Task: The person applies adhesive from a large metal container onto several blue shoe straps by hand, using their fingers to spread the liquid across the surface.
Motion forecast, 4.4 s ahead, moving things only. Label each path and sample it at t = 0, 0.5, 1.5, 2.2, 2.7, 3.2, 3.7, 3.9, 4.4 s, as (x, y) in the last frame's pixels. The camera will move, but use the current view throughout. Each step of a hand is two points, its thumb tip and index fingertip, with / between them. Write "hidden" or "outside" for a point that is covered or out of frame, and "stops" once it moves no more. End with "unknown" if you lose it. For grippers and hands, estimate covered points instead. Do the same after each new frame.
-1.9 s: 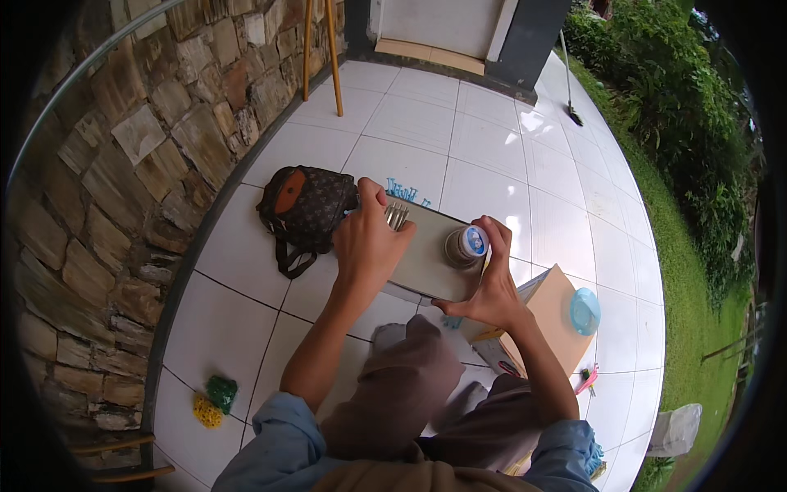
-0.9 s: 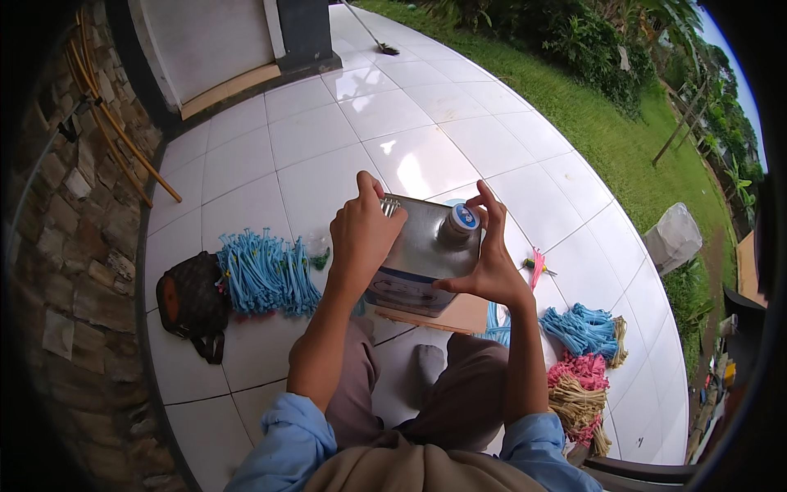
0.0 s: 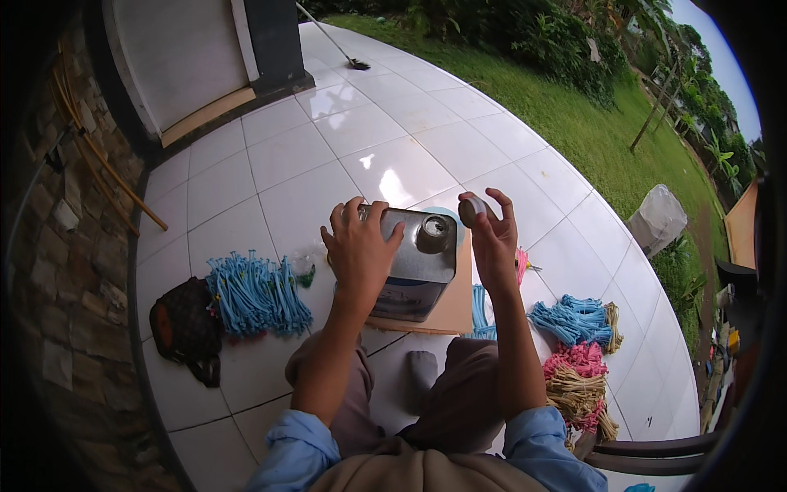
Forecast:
large blue and silver metal adhesive can: (409, 261) (408, 262) (375, 257) (381, 201) (389, 179) (369, 189) (364, 184) (368, 181) (374, 185)
small blue and white screw cap: (472, 212) (452, 279) hidden hidden hidden (449, 284) stops
left hand: (395, 227)/(380, 208) (386, 208)/(373, 206) (318, 202)/(298, 188) (323, 215)/(342, 224) (326, 199)/(312, 210) (318, 187)/(289, 192) (320, 172)/(282, 174) (326, 163)/(285, 161) (346, 160)/(303, 154)
right hand: (482, 213)/(488, 190) (440, 286)/(453, 255) (384, 269)/(459, 189) (410, 207)/(476, 185) (430, 200)/(485, 172) (414, 222)/(456, 210) (394, 217)/(430, 207) (395, 219)/(430, 211) (398, 223)/(432, 219)

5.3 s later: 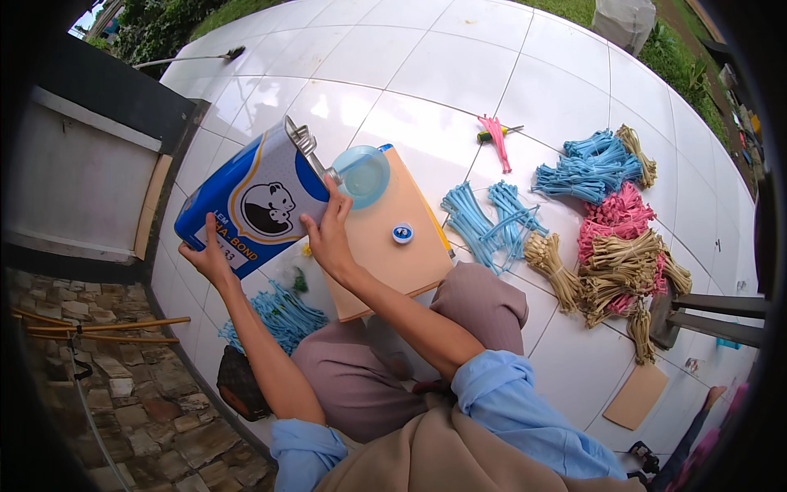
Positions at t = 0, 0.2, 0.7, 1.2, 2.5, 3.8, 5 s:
large blue and silver metal adhesive can: (256, 199) (256, 202) (261, 199) (257, 207) (261, 207) (202, 235) (298, 260)
left hand: (210, 213)/(192, 231) (210, 213)/(192, 230) (218, 206)/(197, 224) (213, 217)/(198, 235) (206, 248)/(225, 234) (231, 259)/(229, 222) (233, 226)/(242, 218)
right hand: (304, 214)/(330, 173) (307, 215)/(330, 175) (312, 213)/(339, 177) (308, 217)/(329, 180) (292, 220)/(290, 179) (218, 289)/(181, 238) (321, 283)/(335, 183)

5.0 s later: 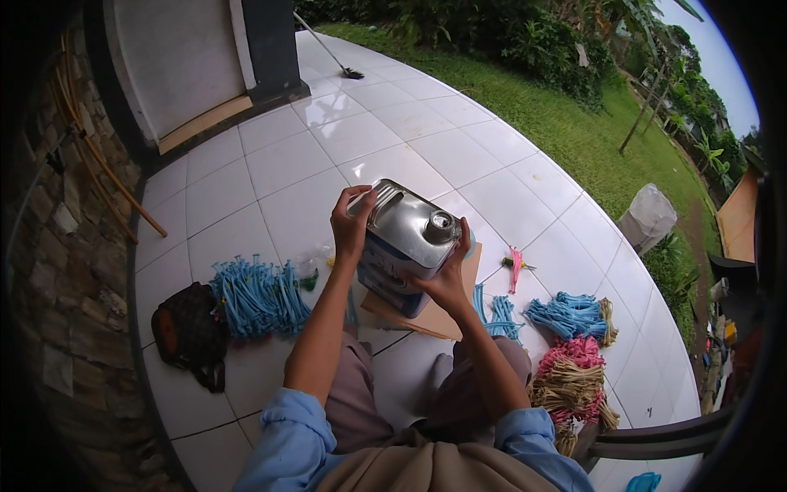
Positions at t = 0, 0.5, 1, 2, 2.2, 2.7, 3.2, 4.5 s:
small blue and white screw cap: (451, 289) (451, 289) (451, 289) (451, 289) (451, 289) (451, 289) (451, 293) (448, 221)
left hand: (371, 191)/(369, 193) (375, 198)/(367, 182) (374, 193)/(372, 183) (375, 205)/(359, 181) (364, 196)/(349, 175) (371, 192)/(353, 172) (371, 189)/(355, 173) (399, 217)/(379, 189)
right hand: (404, 272)/(465, 218) (452, 257)/(461, 220) (451, 253)/(455, 228) (473, 258)/(473, 241) (452, 269)/(452, 253) (454, 265)/(455, 258) (443, 306)/(449, 279) (450, 229)/(450, 196)

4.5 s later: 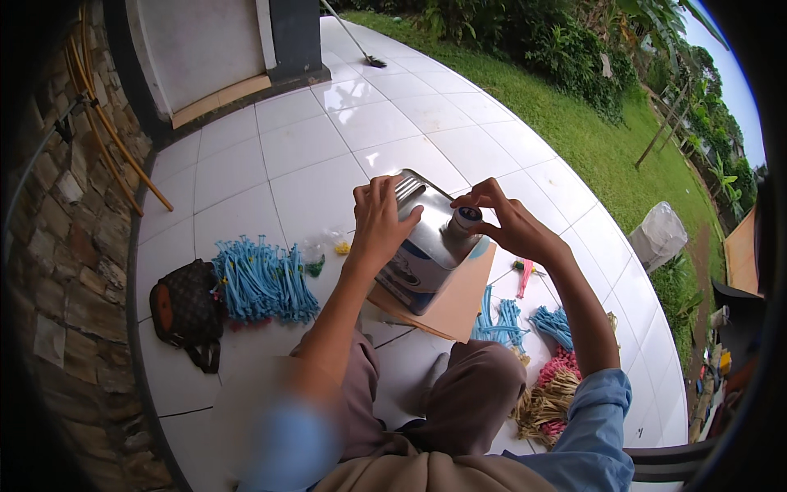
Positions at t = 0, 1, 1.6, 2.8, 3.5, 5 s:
large blue and silver metal adhesive can: (421, 242) (412, 238) (308, 232) (230, 348) stops
small blue and white screw cap: (467, 218) (222, 324) stops
left hand: (416, 209)/(398, 178) (383, 190)/(365, 179) (263, 204)/(243, 195) (226, 359)/(221, 368) (376, 241)/(359, 218) (542, 316)/(543, 303)
right hand: (469, 226)/(472, 191) (402, 269)/(479, 214) (317, 281)/(381, 199) (270, 356)/(236, 304) (434, 228)/(425, 206) (527, 310)/(529, 300)

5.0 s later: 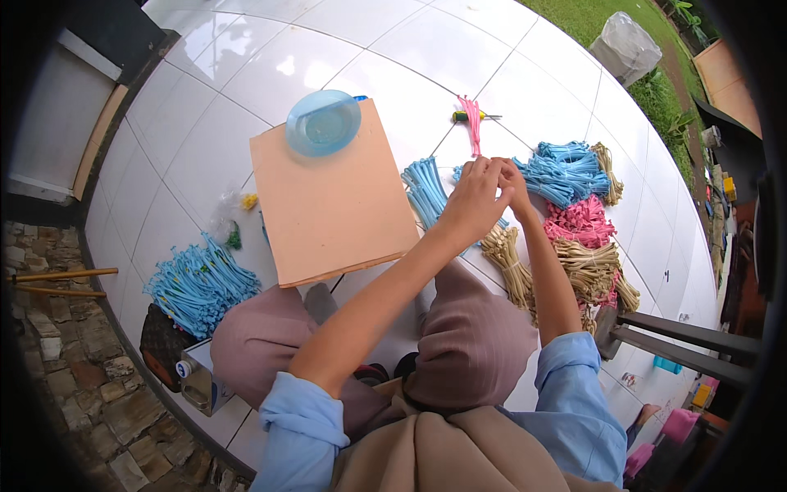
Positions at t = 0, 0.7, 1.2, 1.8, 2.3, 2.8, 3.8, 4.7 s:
light blue sandal strap: hidden (490, 206) (565, 147) (712, 141) (646, 131) (369, 68) (252, 178) (269, 173)
left hand: (509, 193)/(505, 172) (481, 203)/(483, 187) (523, 193)/(526, 156) (461, 177)/(458, 178) (540, 124)/(527, 109) (343, 96)/(370, 87) (236, 207)/(226, 196) (239, 212)/(272, 196)
right hand: (493, 172)/(491, 157) (496, 198)/(521, 184) (584, 139)/(606, 124) unknown

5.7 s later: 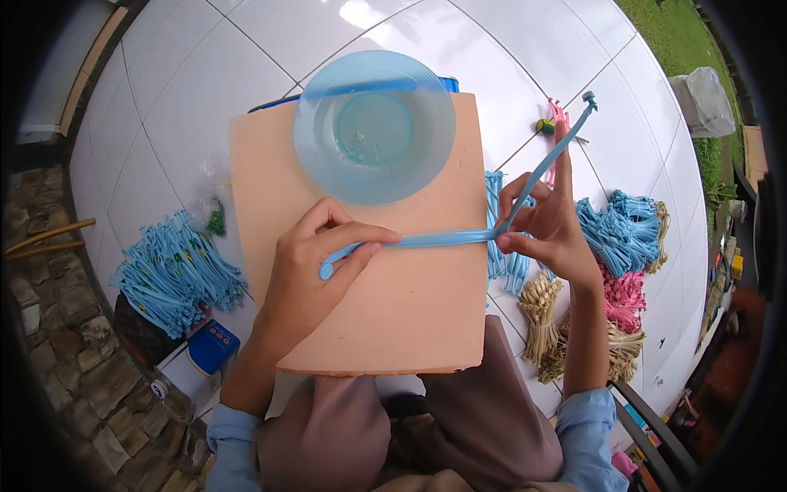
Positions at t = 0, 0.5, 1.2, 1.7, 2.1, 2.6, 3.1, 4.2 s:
light blue sandal strap: (486, 234) (484, 234) (480, 231) (479, 234) (464, 231) (461, 235) (467, 236) (479, 234)
left hand: (369, 252)/(388, 233) (367, 266)/(409, 240) (368, 269)/(421, 235) (374, 272)/(414, 238) (384, 268)/(424, 235) (384, 268)/(424, 237) (385, 266)/(425, 237) (383, 274)/(419, 236)
right hand: (497, 236)/(560, 125) (494, 237)/(546, 119) (490, 230)/(532, 126) (509, 231)/(484, 161) (489, 197)/(420, 143) (491, 163)/(409, 143) (482, 156)/(420, 135) (502, 211)/(519, 173)

